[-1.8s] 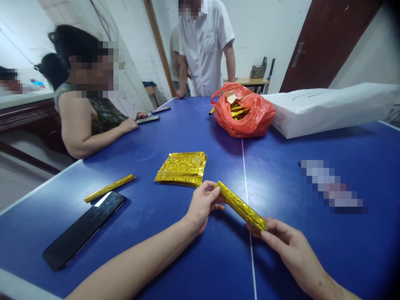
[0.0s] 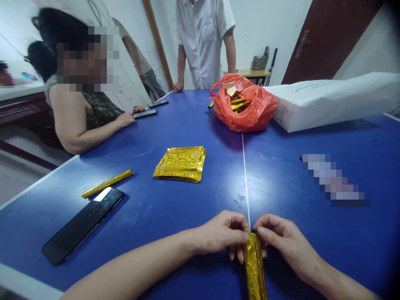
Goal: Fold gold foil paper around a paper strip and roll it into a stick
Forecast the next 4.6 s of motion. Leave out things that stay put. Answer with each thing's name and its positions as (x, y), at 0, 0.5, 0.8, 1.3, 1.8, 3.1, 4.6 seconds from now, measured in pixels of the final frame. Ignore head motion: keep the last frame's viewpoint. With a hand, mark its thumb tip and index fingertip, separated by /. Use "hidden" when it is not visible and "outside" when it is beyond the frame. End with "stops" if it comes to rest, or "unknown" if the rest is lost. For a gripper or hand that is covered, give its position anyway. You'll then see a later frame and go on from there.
folded gold foil paper stick: (255, 268) (255, 269) (256, 269) (255, 266) (253, 266) (253, 274) (240, 271)
left hand: (257, 241)/(249, 237) (258, 234)/(248, 237) (259, 235)/(248, 238) (259, 230)/(248, 234) (258, 228)/(247, 233) (257, 230)/(248, 235) (252, 219)/(245, 229)

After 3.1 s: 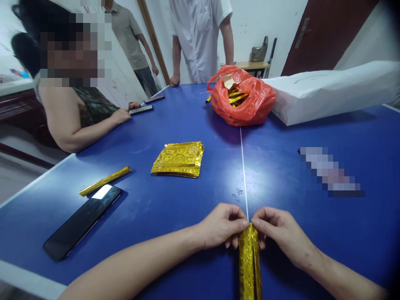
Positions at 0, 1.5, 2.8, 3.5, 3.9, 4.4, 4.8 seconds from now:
folded gold foil paper stick: (250, 263) (237, 261) (239, 267) (239, 229) (244, 197) (233, 200) (236, 202)
left hand: (254, 222)/(246, 227) (250, 212)/(242, 221) (256, 223)/(244, 230) (235, 194)/(244, 196) (242, 220)/(238, 188) (228, 187)/(225, 189) (235, 189)/(233, 193)
right hand: (250, 219)/(253, 229) (251, 227)/(251, 231) (247, 227)/(251, 231) (262, 204)/(264, 211) (267, 200)/(265, 202) (258, 216)/(264, 223) (259, 205)/(254, 209)

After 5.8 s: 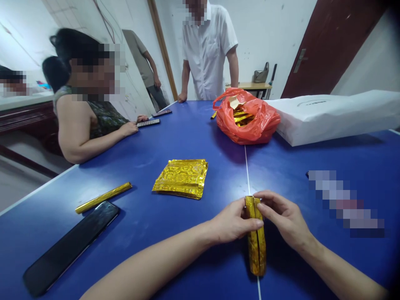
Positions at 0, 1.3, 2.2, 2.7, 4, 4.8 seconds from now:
folded gold foil paper stick: (256, 236) (253, 241) (256, 246) (256, 247) (248, 244) (249, 249)
left hand: (268, 224)/(261, 214) (255, 212)/(253, 202) (257, 214)/(256, 205) (258, 214)/(258, 206) (249, 212)/(252, 206) (248, 221)/(258, 220)
right hand: (258, 205)/(254, 198) (257, 200)/(257, 206) (256, 201)/(257, 207) (256, 201)/(258, 207) (252, 205)/(255, 212) (251, 206)/(255, 213)

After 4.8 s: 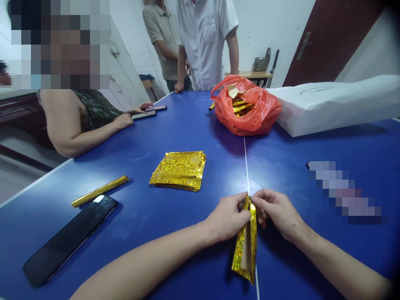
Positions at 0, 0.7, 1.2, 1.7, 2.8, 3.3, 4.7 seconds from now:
folded gold foil paper stick: (246, 239) (244, 237) (242, 236) (241, 237) (257, 240) (256, 241) (236, 234)
left hand: (246, 212)/(256, 211) (247, 203)/(253, 211) (245, 201)/(247, 198) (245, 202)/(247, 198) (247, 200)/(246, 201) (249, 200)/(247, 201) (254, 199)/(253, 193)
right hand: (250, 196)/(254, 204) (249, 200)/(250, 204) (249, 200)/(251, 205) (249, 202)/(251, 206) (251, 197)/(249, 193) (250, 198)/(248, 199) (252, 198)/(249, 200)

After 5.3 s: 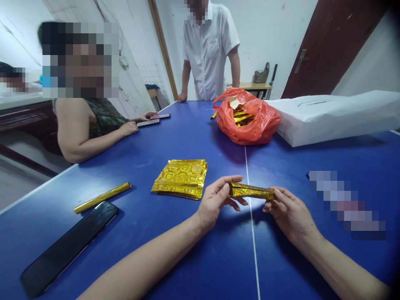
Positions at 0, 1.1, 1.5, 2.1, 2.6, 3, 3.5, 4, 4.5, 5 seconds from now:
folded gold foil paper stick: (251, 192) (250, 188) (243, 195) (241, 206) (246, 243) (249, 253) (246, 253) (252, 255) (254, 257) (256, 256)
left hand: (232, 185)/(242, 179) (235, 183)/(229, 174) (223, 172)/(220, 177) (232, 180)/(229, 183) (252, 206)/(244, 208) (258, 215)/(250, 210) (256, 211)/(249, 214) (257, 216)/(250, 218) (257, 219)/(252, 220) (256, 219)/(252, 220)
right hand: (273, 190)/(271, 189) (272, 192)/(273, 189) (256, 211)/(254, 198) (245, 228)/(241, 210) (254, 218)/(250, 203) (257, 213)/(256, 218) (257, 213)/(257, 219) (255, 212)/(256, 219) (254, 212)/(255, 221) (254, 214)/(253, 221)

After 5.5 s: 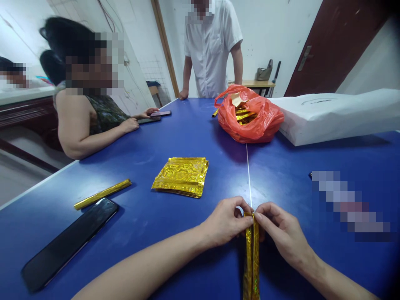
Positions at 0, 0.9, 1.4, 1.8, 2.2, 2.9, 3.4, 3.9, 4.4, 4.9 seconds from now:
folded gold foil paper stick: (252, 257) (262, 260) (255, 262) (249, 259) (248, 259) (257, 261) (256, 263) (236, 234) (236, 222) (234, 231)
left hand: (256, 220)/(251, 217) (255, 217)/(252, 218) (257, 215)/(249, 216) (257, 214)/(249, 214) (260, 223)/(251, 219) (258, 217)/(249, 223) (259, 218)/(247, 220) (255, 209)/(248, 204) (257, 213)/(260, 213) (256, 209)/(260, 206)
right hand: (255, 213)/(255, 221) (253, 214)/(253, 221) (251, 215)/(252, 224) (253, 212)/(253, 220) (252, 214)/(254, 222) (255, 212)/(252, 218) (252, 215)/(253, 221) (257, 204)/(259, 216) (257, 205)/(256, 221) (255, 209)/(254, 226)

